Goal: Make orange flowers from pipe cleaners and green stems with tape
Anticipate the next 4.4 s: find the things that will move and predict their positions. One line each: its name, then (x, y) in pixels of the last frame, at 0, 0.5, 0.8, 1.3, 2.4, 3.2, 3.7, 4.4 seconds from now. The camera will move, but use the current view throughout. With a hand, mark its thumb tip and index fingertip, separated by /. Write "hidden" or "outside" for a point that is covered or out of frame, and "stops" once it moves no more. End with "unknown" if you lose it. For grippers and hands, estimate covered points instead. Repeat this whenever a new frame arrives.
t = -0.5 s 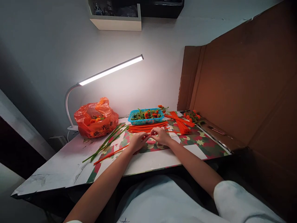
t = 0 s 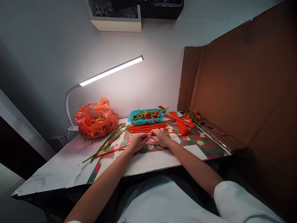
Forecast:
orange pipe cleaner: (123, 148) (122, 146) (123, 144) (125, 143) (140, 133) (159, 142) (164, 145) (183, 130)
orange pipe cleaner: (170, 133) (170, 134) (171, 135) (172, 136) (187, 113) (188, 122) (193, 122) (200, 125)
left hand: (149, 138)/(149, 140) (147, 135)/(147, 138) (148, 135)/(147, 138) (148, 135)/(147, 139) (145, 133)/(143, 137) (145, 137)/(139, 143) (144, 139)/(141, 143) (186, 132)/(187, 130)
right hand: (151, 137)/(151, 137) (150, 135)/(150, 136) (150, 134)/(150, 136) (152, 135)/(151, 136) (167, 121)/(166, 123) (180, 123)/(181, 121) (185, 124)/(185, 124) (187, 128)/(187, 128)

